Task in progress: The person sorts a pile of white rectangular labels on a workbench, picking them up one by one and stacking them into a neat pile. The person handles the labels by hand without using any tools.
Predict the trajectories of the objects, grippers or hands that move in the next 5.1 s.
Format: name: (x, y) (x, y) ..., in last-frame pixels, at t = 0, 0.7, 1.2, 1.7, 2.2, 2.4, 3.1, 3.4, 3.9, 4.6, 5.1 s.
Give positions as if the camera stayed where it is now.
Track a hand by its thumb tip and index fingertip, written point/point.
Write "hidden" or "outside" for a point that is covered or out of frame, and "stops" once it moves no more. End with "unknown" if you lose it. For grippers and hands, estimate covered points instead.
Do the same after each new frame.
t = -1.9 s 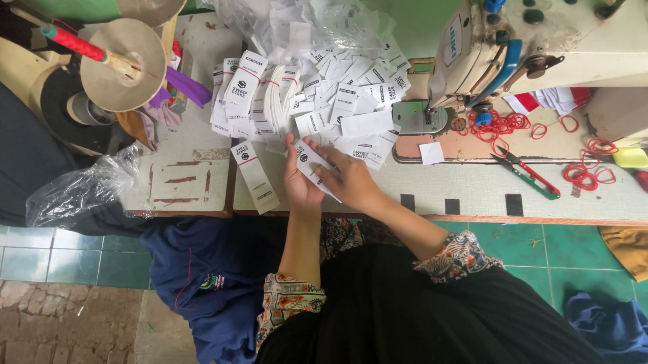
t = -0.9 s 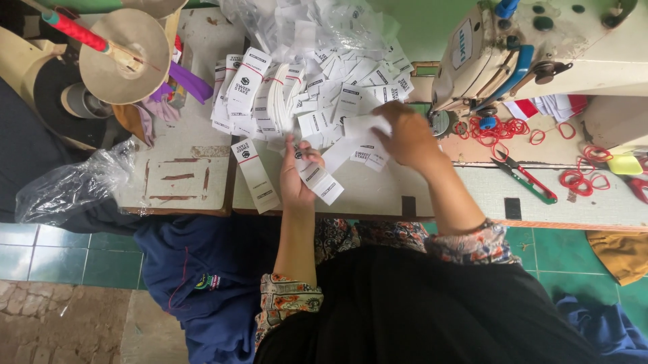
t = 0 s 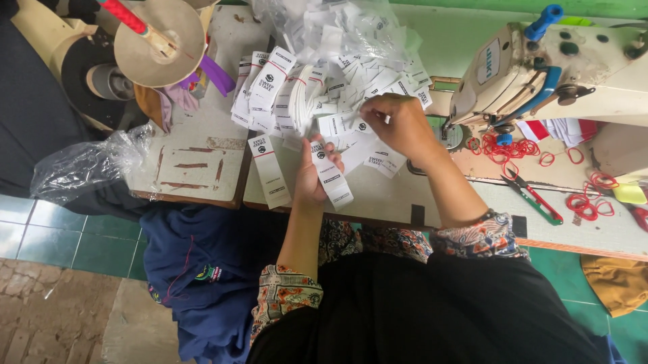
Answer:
white label: (362, 111) (330, 170) hidden hidden hidden hidden hidden hidden hidden hidden hidden
white label: (370, 110) (370, 110) (362, 110) (359, 116) (328, 168) (330, 173) hidden hidden hidden hidden hidden
white label: hidden hidden hidden hidden (379, 122) (379, 122) (379, 122) (379, 122) (381, 119) (330, 165) hidden
left hand: (305, 141)/(320, 138) (316, 140)/(320, 130) (318, 142)/(317, 137) (317, 142)/(319, 137) (301, 134)/(322, 128) (299, 139)/(320, 131) (310, 136)/(319, 128) (321, 144)/(317, 132) (313, 143)/(314, 134) (292, 140)/(313, 130) (304, 143)/(313, 137)
right hand: (368, 115)/(358, 114) (337, 169)/(332, 166) (370, 121)/(349, 124) (361, 123)/(359, 122) (318, 148)/(309, 133) (316, 148)/(308, 142) (316, 152)/(318, 126) (399, 117)/(380, 111) (384, 120)/(374, 121) (334, 166)/(331, 136) (360, 143)/(350, 140)

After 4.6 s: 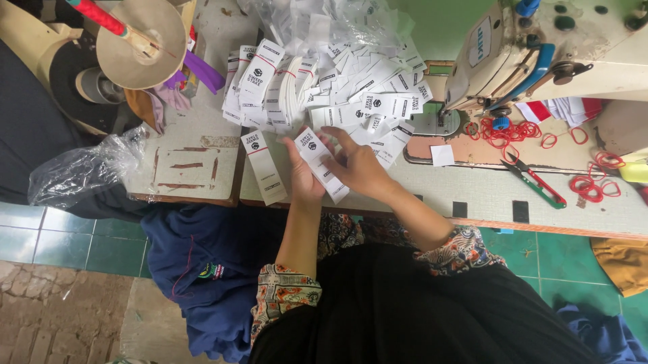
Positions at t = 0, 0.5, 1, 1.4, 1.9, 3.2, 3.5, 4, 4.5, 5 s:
white label: (388, 104) (388, 104) (384, 105) (330, 139) (323, 173) hidden hidden hidden hidden hidden
white label: hidden hidden hidden hidden hidden (354, 96) (325, 173) (322, 169) hidden hidden
left hand: (285, 138)/(306, 126) (298, 140)/(306, 133) (310, 144)/(306, 136) (292, 144)/(306, 139) (297, 142)/(306, 134) (297, 144)/(308, 142) (290, 133)/(311, 127) (294, 142)/(308, 132) (305, 141)/(303, 133) (300, 143)/(300, 133)
right hand: (328, 163)/(323, 133) (353, 139)/(343, 136) (387, 109)/(389, 97) (337, 137)/(330, 126) (319, 161)/(318, 158) (367, 118)/(358, 118) (325, 150)/(319, 137) (328, 171)/(325, 163) (311, 188)/(321, 180) (328, 182)/(320, 176)

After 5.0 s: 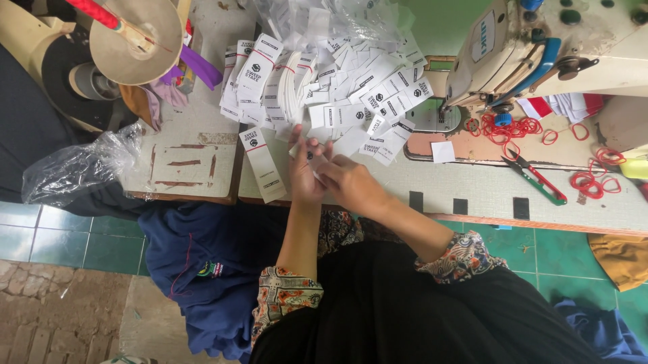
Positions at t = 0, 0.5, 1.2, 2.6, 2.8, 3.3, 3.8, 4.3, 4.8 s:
white label: (337, 115) (337, 115) (337, 115) (316, 157) (316, 159) hidden hidden hidden hidden
white label: (377, 123) (377, 123) (377, 123) (377, 123) (377, 123) (381, 122) (356, 110) (333, 171) (324, 176)
left hand: (298, 141)/(298, 131) (300, 141)/(307, 133) (301, 141)/(310, 135) (272, 146)/(300, 128) (288, 141)/(296, 130) (299, 141)/(300, 138) (299, 141)/(302, 140) (289, 138)/(305, 134) (302, 136)/(303, 130)
right hand: (326, 180)/(319, 174) (353, 133)/(346, 120) (348, 120)/(340, 109) (324, 169)/(324, 149) (322, 175)/(322, 156) (395, 125)/(389, 111) (374, 106)/(371, 99) (328, 151)/(318, 145) (314, 143)/(308, 137)

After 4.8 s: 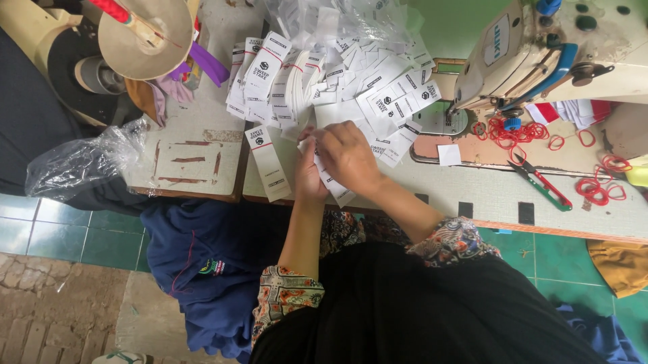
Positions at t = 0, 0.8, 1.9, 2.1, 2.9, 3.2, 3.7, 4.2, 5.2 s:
white label: hidden (403, 114) (359, 110) (361, 135) (330, 171) hidden hidden hidden hidden
white label: (385, 152) (385, 152) (385, 152) (384, 152) (383, 152) (382, 152) (355, 180) (330, 173) hidden
right hand: (321, 142)/(314, 136) (388, 135)/(399, 129) (379, 111)/(379, 122) (367, 116)/(356, 116) (329, 158)/(324, 151) (382, 139)/(376, 124) (362, 165)/(340, 177) (310, 138)/(298, 132) (368, 130)/(354, 123)

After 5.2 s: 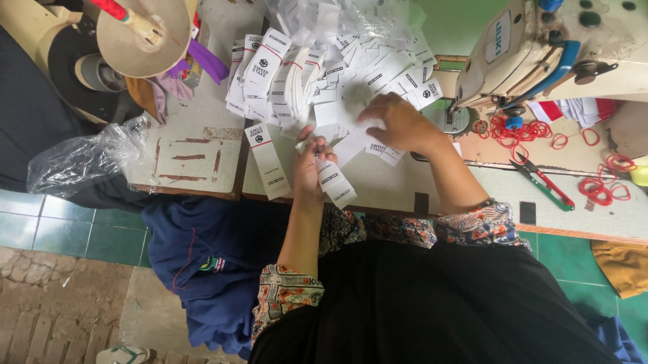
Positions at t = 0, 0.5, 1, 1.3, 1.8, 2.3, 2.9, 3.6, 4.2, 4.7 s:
white label: (352, 144) (342, 143) (317, 157) (323, 164) hidden hidden hidden hidden hidden hidden
white label: (420, 97) (420, 97) (420, 97) (420, 97) (420, 97) (391, 93) (374, 102) (332, 171) hidden hidden
left hand: (314, 140)/(309, 129) (307, 140)/(305, 131) (285, 144)/(317, 130) (289, 140)/(305, 127) (308, 139)/(305, 127) (314, 138)/(310, 132) (313, 137)/(310, 132) (305, 127)/(319, 120) (300, 138)/(317, 134) (301, 136)/(317, 133)
right hand: (369, 130)/(354, 123) (356, 141)/(347, 143) (323, 156)/(316, 153) (324, 160)/(319, 158) (392, 105)/(383, 97) (390, 109)/(371, 105) (370, 102)/(363, 104) (319, 142)/(315, 135) (385, 113)/(379, 101) (383, 115)/(376, 103)

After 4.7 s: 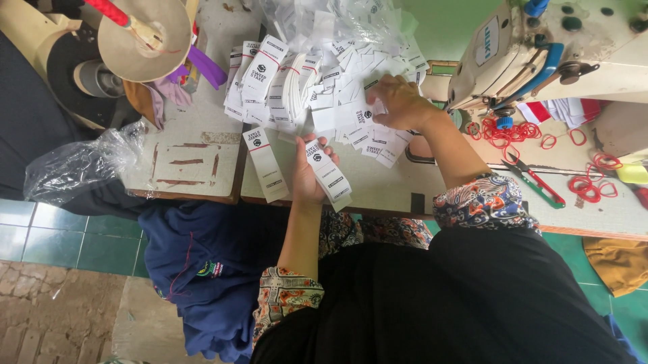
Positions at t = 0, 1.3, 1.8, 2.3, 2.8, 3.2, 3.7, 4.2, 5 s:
white label: (374, 91) (325, 171) (327, 167) hidden hidden hidden hidden hidden hidden
white label: (398, 144) (398, 144) (398, 144) (398, 144) (354, 172) (334, 176) hidden hidden hidden
white label: (422, 114) (422, 114) (422, 114) (422, 114) (422, 114) (422, 114) (417, 118) (410, 124) (335, 168)
left hand: (297, 141)/(313, 138) (293, 143)/(303, 129) (299, 141)/(304, 133) (313, 142)/(306, 133) (305, 142)/(313, 137) (306, 137)/(330, 131) (311, 143)/(313, 138) (308, 141)/(318, 139) (312, 136)/(318, 131)
right hand: (377, 120)/(371, 109) (313, 156)/(317, 154) (330, 173)/(335, 155) (433, 136)/(437, 132) (357, 158)/(354, 157) (319, 149)/(316, 144) (412, 138)/(411, 124) (412, 130)/(412, 130) (340, 165)/(335, 158)

